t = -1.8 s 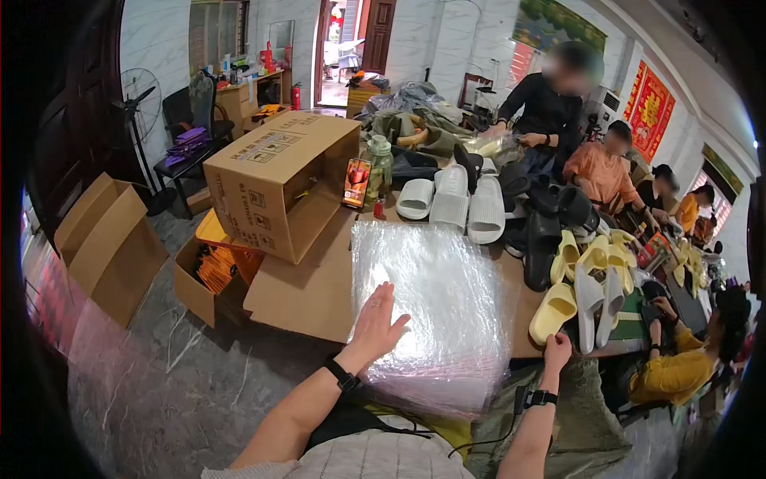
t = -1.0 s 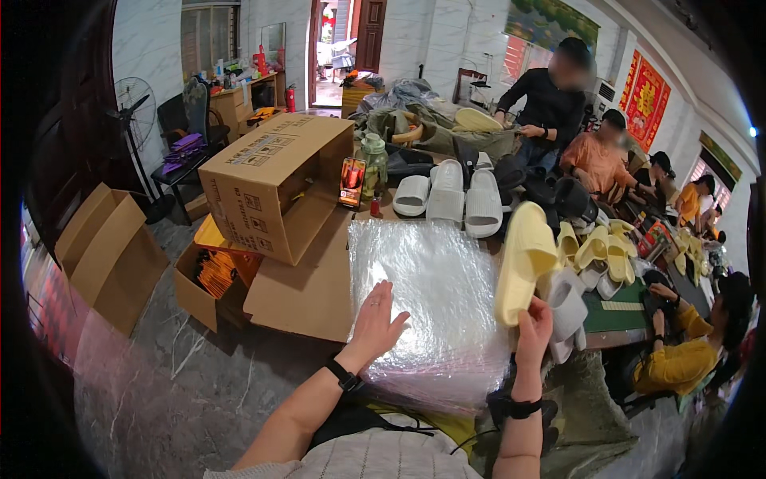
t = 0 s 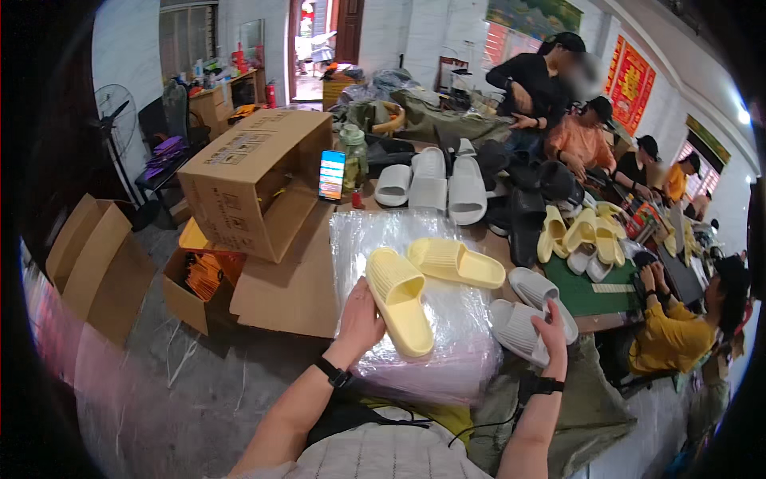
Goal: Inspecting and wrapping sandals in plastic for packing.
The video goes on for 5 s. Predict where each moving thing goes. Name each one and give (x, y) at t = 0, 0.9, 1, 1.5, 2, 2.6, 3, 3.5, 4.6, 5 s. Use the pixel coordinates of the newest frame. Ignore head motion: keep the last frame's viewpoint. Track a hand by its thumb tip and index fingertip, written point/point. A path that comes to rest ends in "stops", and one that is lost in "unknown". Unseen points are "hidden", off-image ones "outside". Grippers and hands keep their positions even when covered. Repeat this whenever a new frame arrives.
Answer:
yellow sandal: (399, 301) (399, 298) (400, 299) (394, 300) (421, 293) (421, 315) (420, 317) (420, 317) (439, 398) (429, 376)
yellow sandal: (456, 262) (456, 262) (450, 261) (434, 278) (463, 272) (461, 294) (462, 297) (462, 297) (454, 334) (465, 334)
left hand: (389, 309)/(377, 280) (386, 309)/(374, 280) (386, 310)/(374, 280) (391, 308)/(382, 281) (384, 310)/(377, 283) (384, 311)/(380, 291) (381, 312)/(378, 287) (388, 317)/(388, 288) (390, 298)/(397, 299) (395, 302)/(402, 297)
right hand: (535, 318)/(545, 301) (520, 277)/(539, 265) (472, 280)/(490, 263) (399, 292)/(422, 281) (441, 286)/(452, 287) (439, 306)/(451, 306) (435, 307)/(448, 308) (434, 309)/(447, 308) (457, 378)/(456, 350) (446, 362)/(456, 356)

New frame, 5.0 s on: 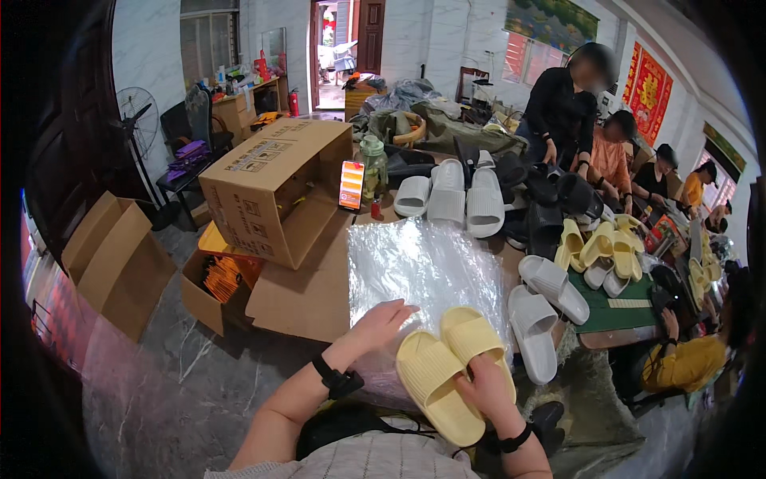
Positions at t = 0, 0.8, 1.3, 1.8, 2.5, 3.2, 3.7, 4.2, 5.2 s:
yellow sandal: (438, 387) (433, 366) (421, 349) (417, 314) (414, 320) stops
yellow sandal: (476, 347) (471, 329) (464, 320) (463, 301) (458, 327) (458, 313) stops
clear plastic bag: (426, 303) (428, 309) (426, 309) (425, 315) (426, 322) (428, 316) (425, 311) stops
left hand: (409, 313)/(417, 308) (425, 333)/(436, 317) (439, 349)/(450, 332) (439, 365)/(454, 347) (427, 365)/(435, 350) (376, 266)/(388, 261) (324, 180)/(332, 190) (325, 177)/(328, 190) (335, 172)/(333, 191)
right hand: (457, 374)/(467, 368) (446, 348)/(457, 346) (440, 345)/(450, 338) (438, 315)/(448, 309) (470, 344)/(474, 338) (431, 332)/(452, 325) (431, 335)/(451, 331) (431, 339)/(451, 335) (431, 340)/(452, 337)

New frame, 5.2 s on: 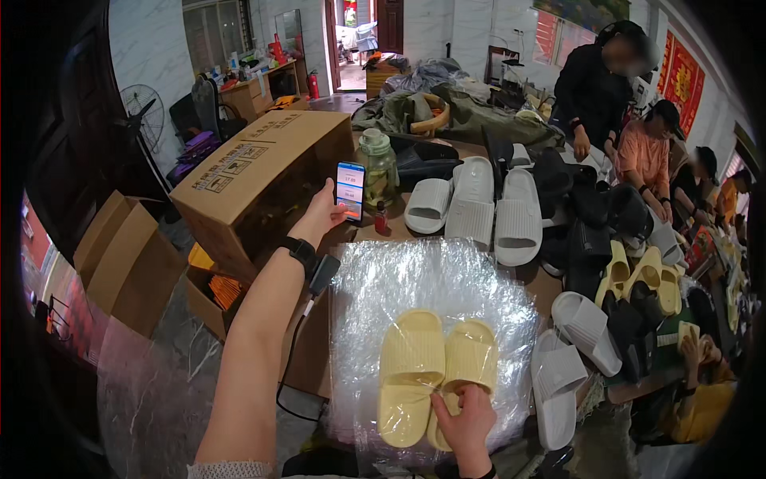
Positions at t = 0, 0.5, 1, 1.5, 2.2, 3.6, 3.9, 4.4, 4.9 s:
yellow sandal: (409, 376) (409, 376) (412, 376) (412, 374) (411, 377) (406, 376) (416, 381) (609, 441) (548, 456)
yellow sandal: (468, 368) (468, 367) (470, 368) (469, 367) (467, 369) (459, 366) (482, 375) (639, 434) (563, 456)
clear plastic bag: (433, 356) (433, 355) (435, 355) (434, 355) (432, 366) (429, 370) (440, 381) (618, 438) (554, 454)
left hand: (331, 175)/(334, 195) (334, 174)/(336, 194) (332, 165)/(335, 184) (338, 159)/(348, 173) (392, 370)/(396, 327) (398, 378)/(397, 330) (391, 373)/(380, 322) (398, 368)/(394, 330) (391, 368)/(386, 333)
right hand: (433, 397)/(458, 395) (433, 397)/(458, 395) (435, 398)/(458, 394) (434, 397)/(459, 395) (439, 394)/(461, 388) (432, 361)/(446, 369) (452, 377)/(460, 383) (622, 449)/(619, 449) (544, 473)/(547, 477)

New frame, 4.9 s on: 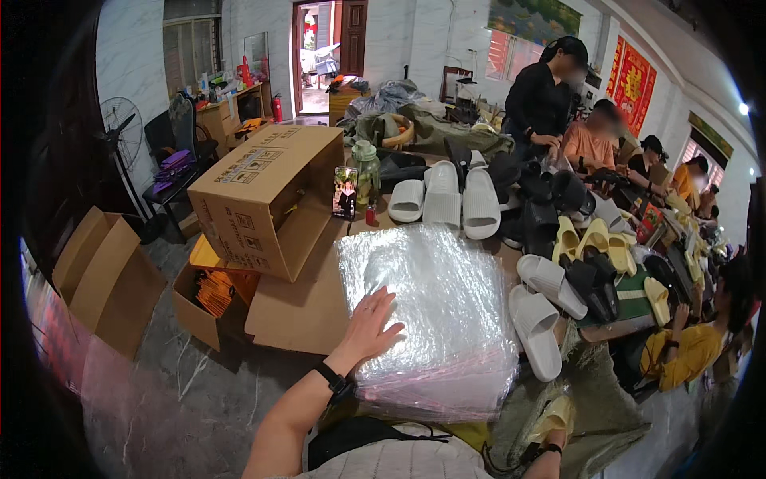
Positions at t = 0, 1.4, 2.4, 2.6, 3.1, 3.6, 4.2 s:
yellow sandal: (563, 418) hidden (569, 438) stops
light grey sandal: (535, 331) (528, 301) (448, 332) (446, 335) (446, 334) (478, 328) (490, 351)
light grey sandal: (552, 285) (558, 288) (489, 307) (487, 309) (490, 311) (520, 311) (532, 331)
left hand: (401, 326)/(393, 297) (403, 326)/(394, 298) (406, 328)/(397, 299) (405, 326)/(396, 298) (394, 316)/(392, 294) (419, 367)/(422, 329) (431, 350)/(430, 319)
right hand: (548, 439)/(553, 442) (566, 281)/(562, 272) (469, 325)/(483, 329) (467, 330)/(479, 330) (467, 331)/(477, 332) (498, 334)/(506, 339) (511, 355)/(520, 359)

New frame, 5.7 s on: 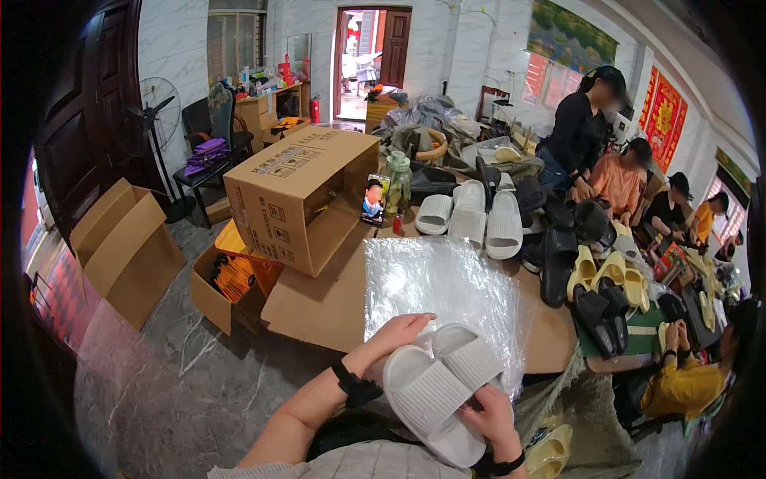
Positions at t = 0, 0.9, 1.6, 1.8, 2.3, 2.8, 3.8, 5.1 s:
light grey sandal: (431, 405) (430, 372) (435, 324) (433, 327) (433, 327) (431, 329) (468, 352) (540, 421)
light grey sandal: (470, 363) (477, 347) (482, 315) (479, 325) (479, 325) (477, 324) (512, 340) (554, 419)
clear plastic bag: (443, 314) (444, 323) (447, 326) (445, 328) (446, 327) (447, 328) (480, 345) (544, 422)
left hand: (428, 320)/(435, 319) (458, 363)/(466, 348) (447, 379)/(462, 362) (442, 380)/(458, 353) (416, 330)/(418, 302) (418, 338)/(415, 306) (423, 340)/(411, 304) (388, 332)/(383, 299)
right hand: (457, 407)/(466, 394) (458, 370)/(468, 371) (452, 328)/(464, 328) (448, 347)/(466, 327) (468, 371)/(469, 364) (443, 336)/(467, 340) (491, 351)/(497, 357) (534, 410)/(535, 410)

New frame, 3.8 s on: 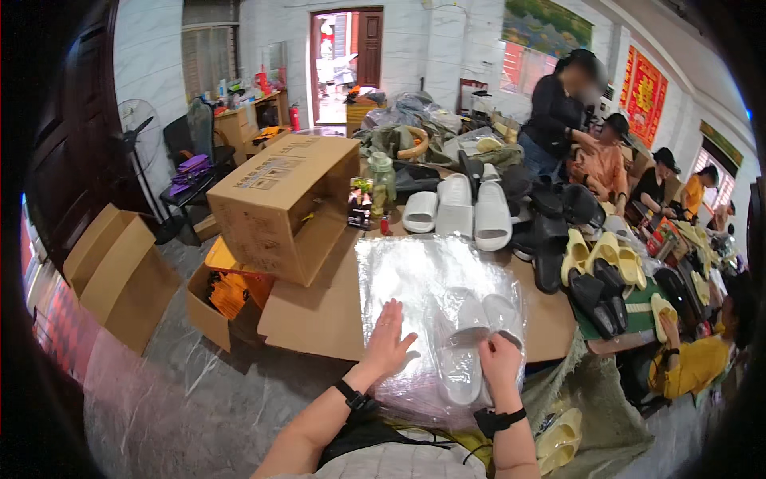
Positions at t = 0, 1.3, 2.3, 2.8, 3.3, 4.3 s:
light grey sandal: (460, 345) (545, 404) (557, 406) stops
light grey sandal: (503, 328) (559, 401) (569, 401) stops
black sandal: (591, 304) (591, 304) (554, 312) (510, 299) (511, 307) (514, 294)
black sandal: (612, 295) (612, 295) (565, 327) (544, 327) (546, 312) (564, 281)
clear plastic bag: (472, 336) (548, 405) (562, 405) stops
left hand: (414, 338)/(398, 304) (378, 334)/(370, 302) (401, 336)/(388, 305) (404, 338)/(388, 306) (409, 336)/(392, 306) (412, 337)/(394, 307)
right hand: (484, 341)/(490, 347) (536, 394)/(538, 394) (547, 352)/(555, 344) (500, 336)/(511, 329) (518, 323)/(543, 317) (542, 296)/(548, 299)

